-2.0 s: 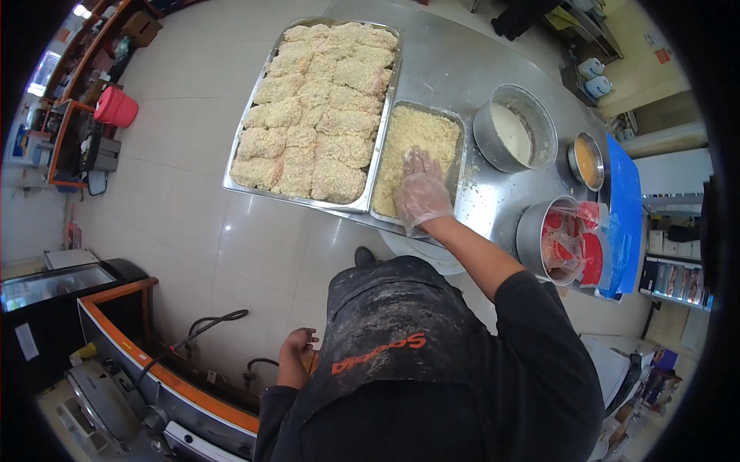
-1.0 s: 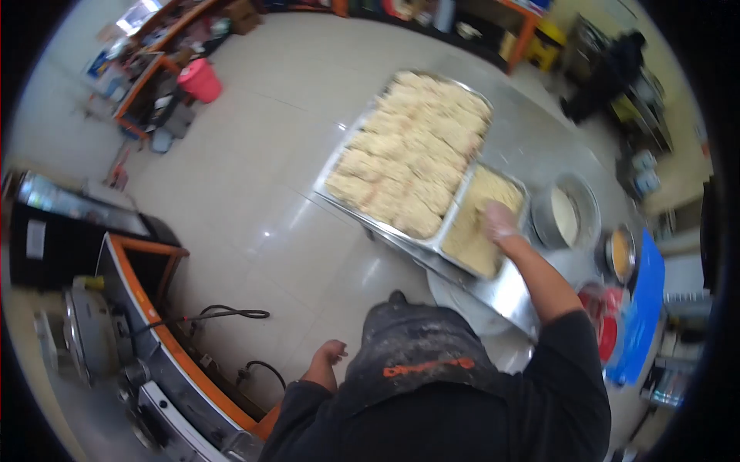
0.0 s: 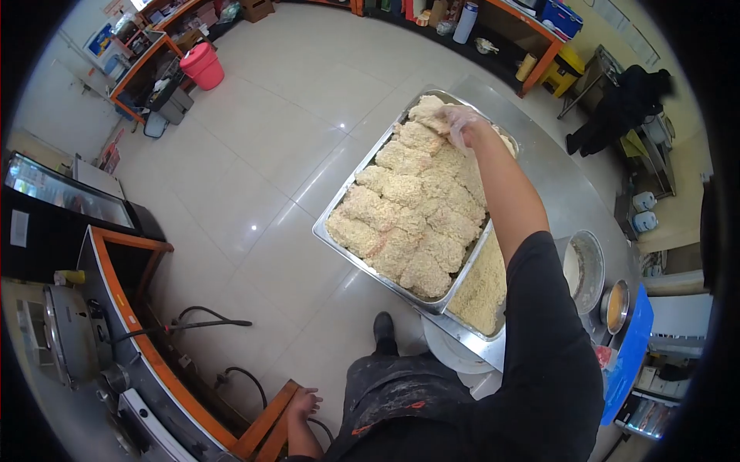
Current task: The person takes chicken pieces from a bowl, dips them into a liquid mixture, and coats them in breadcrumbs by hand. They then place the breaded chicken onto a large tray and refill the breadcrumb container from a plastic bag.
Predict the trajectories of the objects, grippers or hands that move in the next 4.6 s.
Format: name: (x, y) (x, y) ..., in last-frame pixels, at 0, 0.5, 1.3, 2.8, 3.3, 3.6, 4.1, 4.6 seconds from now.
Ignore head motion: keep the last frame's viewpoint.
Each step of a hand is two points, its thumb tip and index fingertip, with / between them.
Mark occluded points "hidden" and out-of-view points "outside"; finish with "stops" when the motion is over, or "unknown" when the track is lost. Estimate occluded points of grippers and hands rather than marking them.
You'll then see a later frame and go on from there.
red and clear plastic bag: (602, 357) (602, 357) (602, 357) (592, 391) (583, 380) (587, 393) (583, 400) (583, 400)
left hand: (316, 396)/(318, 390) (323, 406)/(327, 402) (333, 375)/(330, 376) (584, 388)/(581, 386) (577, 385)/(573, 381) (582, 379)/(579, 374) (585, 375)/(582, 369) (584, 384)/(578, 378)
right hand: (447, 106)/(445, 106) (417, 128)/(420, 120) (636, 365)/(633, 359) (569, 389)/(564, 386) (548, 374)/(549, 364) (566, 394)/(566, 388) (605, 394)/(607, 380) (625, 383)/(618, 380)

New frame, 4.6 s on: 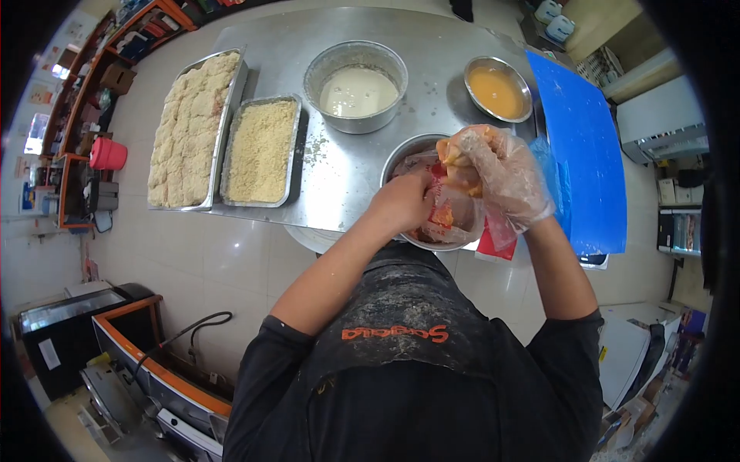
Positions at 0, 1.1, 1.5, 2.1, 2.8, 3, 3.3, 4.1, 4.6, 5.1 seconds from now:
chicken piece: (461, 159) (334, 84) (336, 88) (361, 96) (341, 65) (264, 71) (261, 153) (242, 168) (250, 157) (253, 158)
red and clear plastic bag: (460, 217) (403, 194) stops
left hand: (435, 192)/(427, 189) (269, 316)/(260, 319) (272, 327)/(270, 332) (277, 333)/(278, 332) (258, 318)/(258, 323) (249, 310)/(250, 318) (243, 313)/(244, 321) (249, 326)/(251, 332) (246, 318)/(250, 323) (251, 323)/(253, 326)
right hand: (466, 140)/(457, 146) (340, 102)/(342, 96) (352, 93)/(358, 89) (364, 85)/(373, 83) (350, 51)/(368, 48) (274, 51)/(294, 55) (278, 121)/(290, 120) (233, 148)/(243, 141) (237, 165)/(247, 129) (264, 148)/(259, 133)

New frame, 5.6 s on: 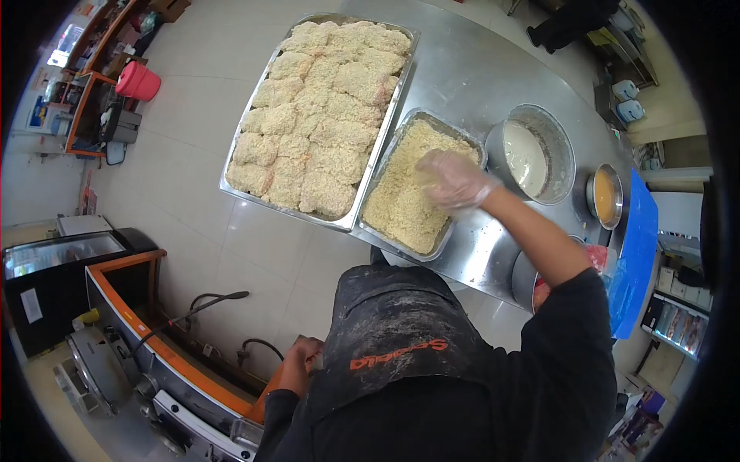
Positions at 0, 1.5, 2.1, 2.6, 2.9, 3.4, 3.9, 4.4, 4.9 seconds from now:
chicken piece: (419, 191) (420, 187) (416, 189) (416, 190) (415, 189) (415, 189) (417, 195) (407, 189) (423, 168)
left hand: (321, 346)/(322, 351) (314, 326)/(317, 329) (310, 321)/(311, 324) (309, 316)/(311, 318) (309, 325)/(310, 327) (306, 321)/(311, 326) (303, 324)/(306, 328) (313, 318)/(314, 321) (312, 331)/(319, 331)
right hand: (422, 177)/(425, 165) (426, 195)/(427, 169) (403, 234)/(425, 210) (412, 201)/(433, 192) (408, 209)/(438, 190) (419, 179)/(443, 154) (391, 193)/(423, 161) (379, 215)/(400, 167) (428, 169)/(423, 151)

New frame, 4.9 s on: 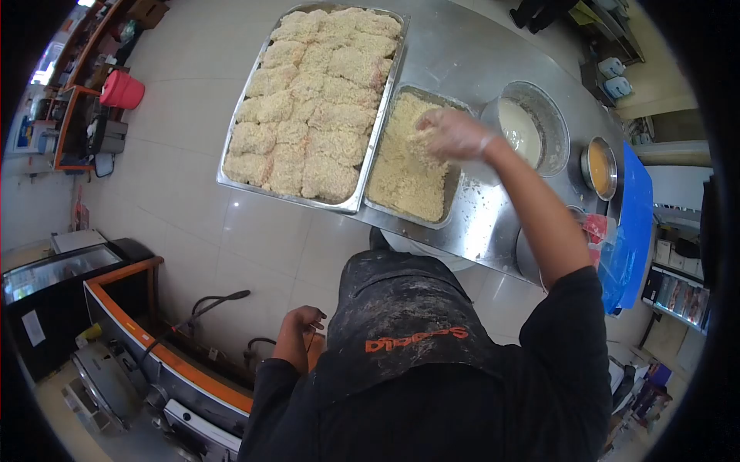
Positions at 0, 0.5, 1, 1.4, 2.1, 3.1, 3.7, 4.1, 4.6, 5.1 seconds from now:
chicken piece: (425, 144) (421, 179) (396, 82) (300, 6) (281, 10) hidden hidden hidden hidden hidden
red and clear plastic bag: (594, 252) (594, 252) (594, 252) (594, 252) (594, 252) (594, 252) (590, 274) (598, 286) (561, 247) (551, 262)
left hand: (320, 322)/(327, 322) (339, 357)/(343, 358) (288, 312)/(294, 315) (225, 278)/(234, 279) (224, 276)/(236, 269) (316, 284)/(309, 286) (422, 276)/(411, 272) (600, 285)/(592, 282) (634, 320)/(630, 307) (500, 266)/(490, 258)
right hand: (430, 145)/(423, 129) (432, 162)/(433, 150) (408, 79)/(419, 79) (310, 7)/(318, 6) (258, 21)/(291, 2) (602, 297)/(601, 298) (602, 286)/(599, 276) (588, 335)/(585, 326) (567, 262)/(574, 244) (545, 268)/(543, 261)

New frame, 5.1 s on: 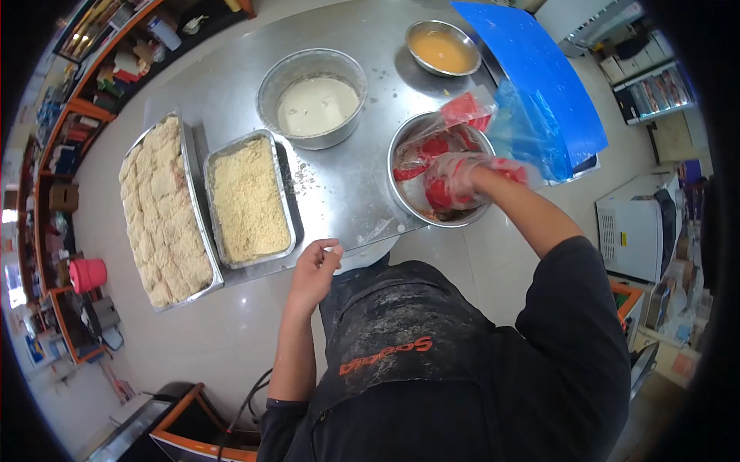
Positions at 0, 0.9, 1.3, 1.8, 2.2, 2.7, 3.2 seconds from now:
raw chicken piece: hidden hidden hidden hidden (492, 188) (440, 175) (432, 171)
red and clear plastic bag: (453, 181) (449, 184) (475, 199) (481, 192) (465, 201) (445, 201) (445, 201)
left hand: (342, 248)/(338, 244) (431, 204)/(421, 199) (438, 201)/(424, 180) (454, 153)/(441, 147) (438, 160)/(421, 137) (340, 255)/(326, 246) (333, 293)/(322, 289)
right hand: (448, 193)/(443, 188) (425, 192)/(421, 186) (447, 181)/(433, 168) (481, 216)/(489, 189) (510, 164)/(514, 151) (423, 168)/(434, 151) (427, 170)/(438, 161)

